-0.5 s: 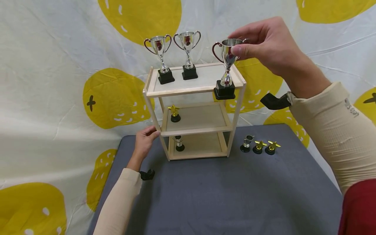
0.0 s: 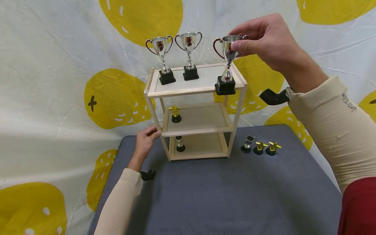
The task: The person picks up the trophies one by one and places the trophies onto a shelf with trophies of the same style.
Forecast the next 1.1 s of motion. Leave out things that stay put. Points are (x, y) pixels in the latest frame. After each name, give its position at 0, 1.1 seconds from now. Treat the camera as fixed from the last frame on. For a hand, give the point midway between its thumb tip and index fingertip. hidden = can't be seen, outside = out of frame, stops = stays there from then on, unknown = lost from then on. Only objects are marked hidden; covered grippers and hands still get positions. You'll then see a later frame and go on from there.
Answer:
large silver cup trophy: (228, 65) (224, 56)
right hand: (234, 41) (228, 34)

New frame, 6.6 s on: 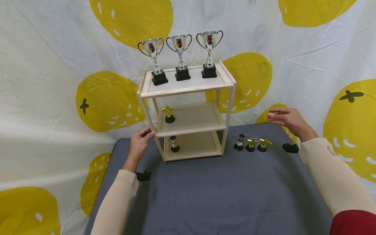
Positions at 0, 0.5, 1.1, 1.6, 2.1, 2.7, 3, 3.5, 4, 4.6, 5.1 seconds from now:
right hand: (275, 114) (271, 129) (271, 138) (270, 141) (269, 142) (270, 142) (269, 142) (269, 142) (270, 142) (273, 142) (274, 140)

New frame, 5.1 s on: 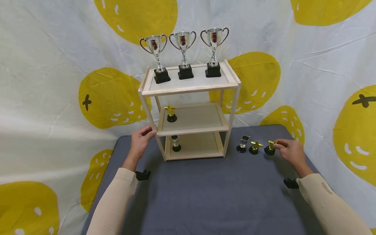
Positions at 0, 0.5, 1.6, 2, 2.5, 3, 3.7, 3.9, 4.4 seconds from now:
small gold star trophy: (270, 148) (270, 147) (260, 145) (254, 145) (248, 144) (242, 142) (232, 140) (230, 140) (226, 137)
right hand: (279, 143) (279, 142) (268, 140) (263, 139) (257, 138) (252, 136) (241, 134) (239, 133) (234, 131)

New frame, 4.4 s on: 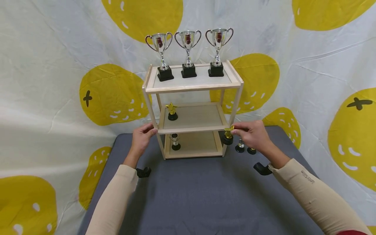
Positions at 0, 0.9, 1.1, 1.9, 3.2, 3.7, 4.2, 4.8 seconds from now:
small gold star trophy: (228, 136) (218, 129) (216, 128) (211, 123) (202, 118) (199, 116) (197, 114) (195, 113)
right hand: (235, 130) (225, 123) (224, 122) (218, 116) (208, 112) (204, 109) (201, 106) (198, 107)

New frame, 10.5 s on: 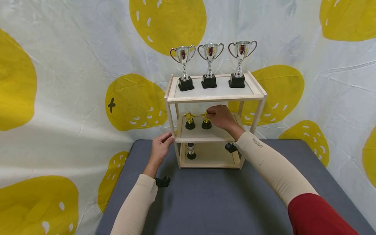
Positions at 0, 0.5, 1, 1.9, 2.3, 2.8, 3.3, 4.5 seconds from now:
right hand: (209, 115) (211, 113) (219, 114) (238, 131) (251, 136) (265, 140) (277, 144) (283, 153)

